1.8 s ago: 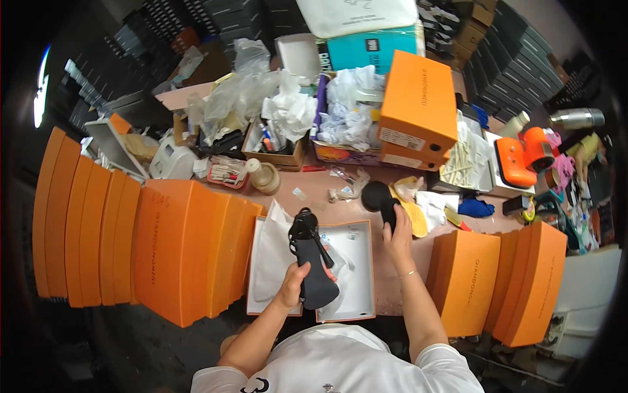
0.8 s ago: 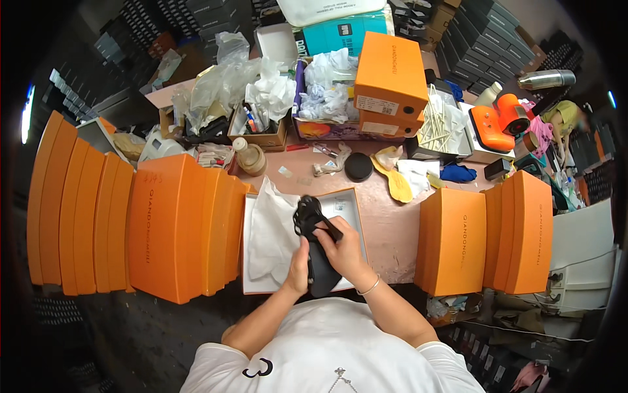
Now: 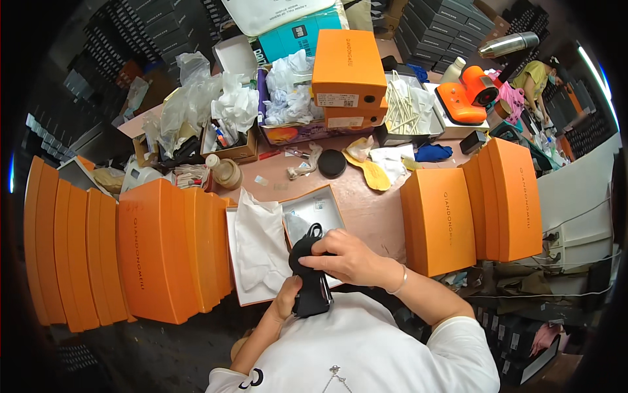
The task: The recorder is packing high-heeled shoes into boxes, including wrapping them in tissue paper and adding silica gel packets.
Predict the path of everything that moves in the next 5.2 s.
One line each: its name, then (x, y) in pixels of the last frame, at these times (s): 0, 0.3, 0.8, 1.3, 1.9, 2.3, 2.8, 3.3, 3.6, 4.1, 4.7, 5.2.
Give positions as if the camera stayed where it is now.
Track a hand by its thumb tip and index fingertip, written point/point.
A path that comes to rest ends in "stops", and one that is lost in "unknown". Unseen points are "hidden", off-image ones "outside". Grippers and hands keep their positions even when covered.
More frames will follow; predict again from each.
black strappy high-heeled sandal: (311, 275) (309, 274) (297, 263) (253, 234) (266, 234) stops
black strappy high-heeled sandal: hidden hidden hidden hidden (326, 210) (324, 223) (341, 261) (413, 197) (381, 220) (295, 241) (274, 234) (278, 225)
black polishing sponge: (303, 255) (301, 248) (304, 239) (350, 220) (350, 220) (350, 220) (350, 220) (350, 220) (350, 203) (350, 181) (350, 163) (294, 249)
thin white shoe bag: (302, 224) (302, 224) (302, 224) (302, 224) (325, 207) (325, 223) (339, 265) (293, 215) (335, 215) stops
left hand: (293, 273)/(318, 267) (291, 269)/(319, 266) (281, 256)/(303, 247) (259, 227)/(252, 230) (331, 250)/(333, 241) (320, 255)/(329, 244) (316, 257)/(318, 253) (239, 239)/(242, 240) (311, 236)/(300, 215) (284, 224)/(303, 216) (254, 221)/(284, 222) (251, 209)/(281, 208)
right hand: (322, 265)/(303, 263) (321, 254)/(302, 250) (306, 261)/(295, 246) (321, 237)/(326, 212) (340, 243)/(339, 220) (355, 232)/(356, 236) (367, 258)/(358, 221) (441, 203)/(440, 194) (420, 210)/(417, 193) (361, 217)/(359, 203) (351, 171)/(350, 156) (305, 262)/(295, 253)

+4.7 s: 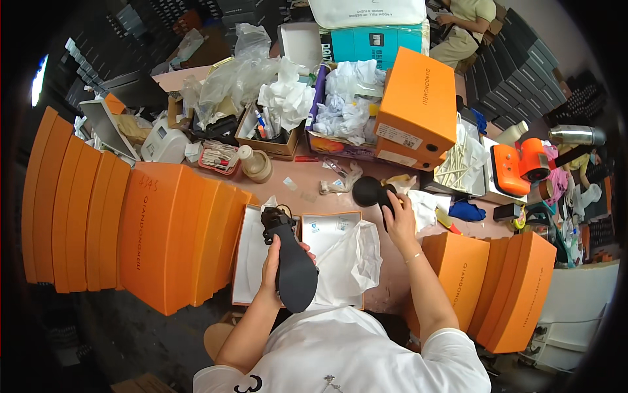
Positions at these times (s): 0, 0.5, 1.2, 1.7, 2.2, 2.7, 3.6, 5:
black strappy high-heeled sandal: (290, 260) (299, 247) (304, 281) (296, 281) (303, 299) (296, 288) (333, 245) (333, 245)
black polishing sponge: (388, 200) (305, 279) (317, 265) (313, 317) (316, 281) (332, 259) (390, 258) (390, 258)
left hand: (273, 234)/(303, 245) (273, 218)/(304, 227) (287, 259)/(316, 254) (274, 265)/(309, 276) (289, 282)/(317, 303) (278, 264)/(307, 300) (346, 136)/(335, 124) (329, 110)/(324, 97)
right hand: (385, 208)/(390, 193) (311, 293)/(304, 283) (312, 276)/(311, 265) (332, 325)/(317, 320) (332, 299)/(314, 293) (343, 281)/(336, 266) (441, 156)/(445, 150) (400, 211)/(397, 206)

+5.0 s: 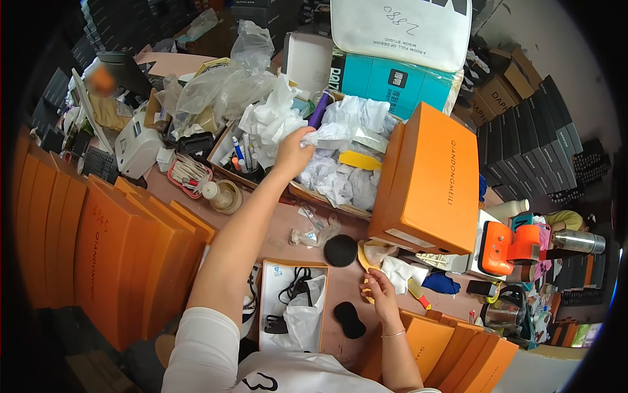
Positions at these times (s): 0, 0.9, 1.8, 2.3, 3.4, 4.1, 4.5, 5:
crumpled white tissue paper sheet: hidden hidden (329, 137) (324, 252) (249, 343) (299, 319) (307, 319) (311, 324)
left hand: (317, 153)/(316, 135) (362, 197)/(354, 179) (334, 139)/(323, 125) (307, 252)/(328, 255) (227, 314)/(251, 314) (191, 271)/(217, 254) (277, 335)/(281, 332) (284, 349)/(284, 333)
right hand: (371, 279)/(368, 271) (338, 297)/(339, 286) (336, 299)/(337, 287) (328, 299)/(362, 255) (279, 372)/(309, 350) (370, 339)/(363, 337) (362, 320)/(356, 317) (363, 328)/(357, 322)

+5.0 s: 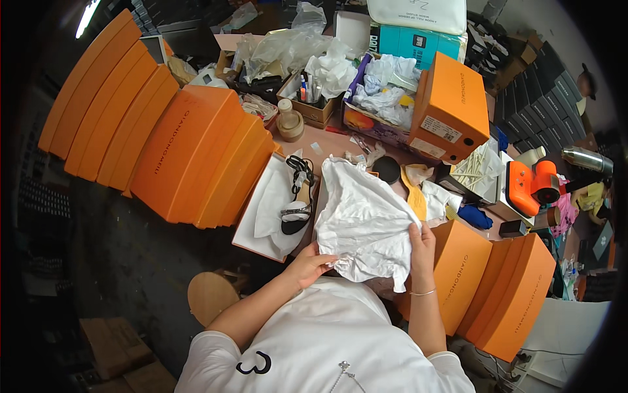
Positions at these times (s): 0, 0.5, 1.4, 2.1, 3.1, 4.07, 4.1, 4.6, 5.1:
crumpled white tissue paper sheet: (363, 224) (350, 218) (352, 208) (379, 238) (427, 219) (400, 234) (399, 237) (390, 230) (359, 260)
left hand: (334, 255)/(335, 243) (320, 248)/(311, 237) (355, 241)/(351, 242) (277, 226)/(291, 232) (364, 118)/(361, 115) (362, 217)/(362, 209) (370, 225)/(366, 216) (367, 239)/(376, 235) (339, 222)/(346, 223)
right hand: (411, 224)/(405, 221) (378, 225)/(384, 210) (346, 255)/(351, 241) (488, 226)/(481, 220) (473, 206)/(473, 210) (357, 258)/(355, 249) (354, 256)/(352, 248) (408, 235)/(420, 224) (424, 233)/(429, 188)

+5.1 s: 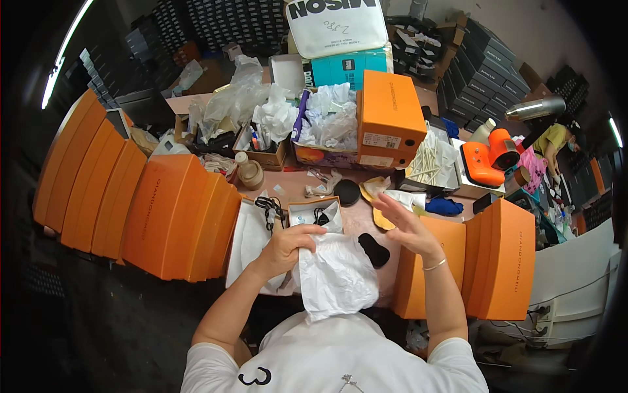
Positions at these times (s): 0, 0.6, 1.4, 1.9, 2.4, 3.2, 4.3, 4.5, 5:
black strappy high-heeled sandal: (321, 217) (321, 217) (321, 217) (321, 217) (321, 217) (321, 217) (293, 259) (295, 262) (314, 275)
crumpled white tissue paper sheet: (336, 275) (333, 274) (326, 281) (328, 282) (329, 274) (320, 283) (317, 260) (303, 275) (317, 288)
left hand: (309, 247)/(314, 247) (328, 259)/(326, 251) (311, 270)/(325, 264) (313, 278)/(325, 257) (312, 274)/(318, 261) (305, 246)/(305, 236) (281, 253)/(309, 247) (289, 256)/(315, 249) (308, 268)/(325, 264)
right hand: (385, 234)/(381, 195) (347, 256)/(330, 238) (347, 274)/(329, 255) (333, 291)/(326, 275) (341, 272)/(338, 260) (316, 283)/(309, 276) (317, 266)/(318, 252) (304, 285)/(304, 268) (321, 274)/(321, 278)

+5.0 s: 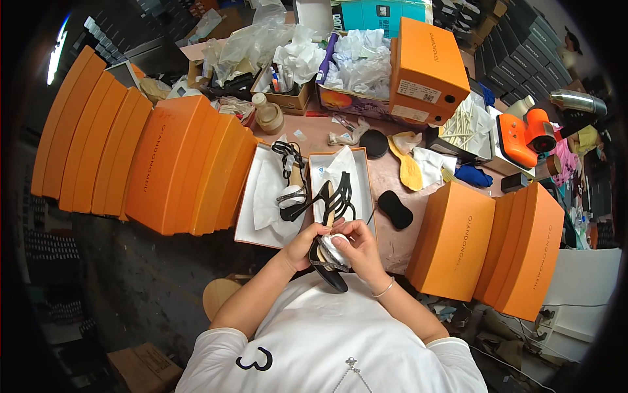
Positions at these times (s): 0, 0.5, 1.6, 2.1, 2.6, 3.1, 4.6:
black strappy high-heeled sandal: (331, 233) (328, 223) (318, 219) (325, 225) (327, 229) (309, 251) (410, 240)
thin white shoe bag: (343, 177) (343, 177) (343, 177) (343, 177) (343, 177) (343, 177) (329, 224)
crumpled white tissue paper sheet: (334, 249) (328, 243) (318, 245) (319, 249) (317, 253) (290, 262) hidden
left hand: (325, 225)/(344, 221) (320, 219)/(336, 215) (308, 208)/(330, 204) (316, 213)/(335, 216) (319, 218)/(332, 227) (321, 235)/(325, 251) (321, 212)/(325, 205)
right hand: (339, 234)/(338, 237) (343, 254)/(331, 232) (343, 254)/(337, 233) (331, 265)/(336, 243) (307, 272)/(317, 239) (336, 272)/(302, 251) (418, 268)/(379, 244)

